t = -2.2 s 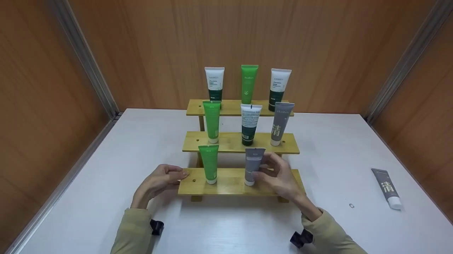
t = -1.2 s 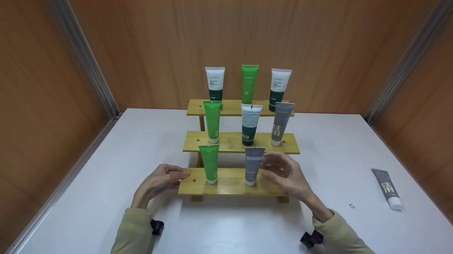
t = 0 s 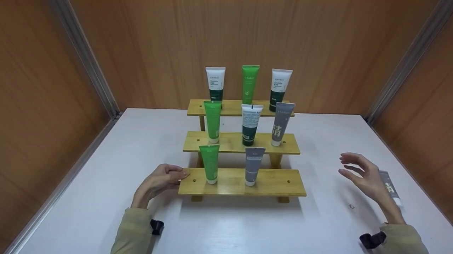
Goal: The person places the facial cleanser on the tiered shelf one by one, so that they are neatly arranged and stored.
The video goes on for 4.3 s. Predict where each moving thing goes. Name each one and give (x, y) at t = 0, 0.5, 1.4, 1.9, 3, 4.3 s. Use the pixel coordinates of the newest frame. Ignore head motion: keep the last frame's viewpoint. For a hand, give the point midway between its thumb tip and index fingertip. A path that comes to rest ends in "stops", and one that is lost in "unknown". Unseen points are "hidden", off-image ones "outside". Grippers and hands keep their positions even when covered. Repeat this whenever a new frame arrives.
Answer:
gray facial cleanser tube with white cap: (390, 188) (390, 188) (387, 188) (372, 186) (356, 189) (351, 183)
right hand: (338, 165) (361, 173) (370, 180) (362, 179) (348, 185) (342, 178)

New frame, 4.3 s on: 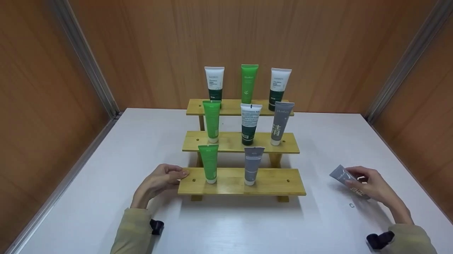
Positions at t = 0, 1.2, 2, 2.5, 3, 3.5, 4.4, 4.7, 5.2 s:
gray facial cleanser tube with white cap: (350, 182) (335, 174) (330, 170) (327, 167) (321, 165) (317, 166) (312, 166) (309, 167) (307, 166)
right hand: (342, 177) (327, 168) (324, 162) (325, 159) (319, 157) (316, 157) (312, 157) (309, 157) (307, 156)

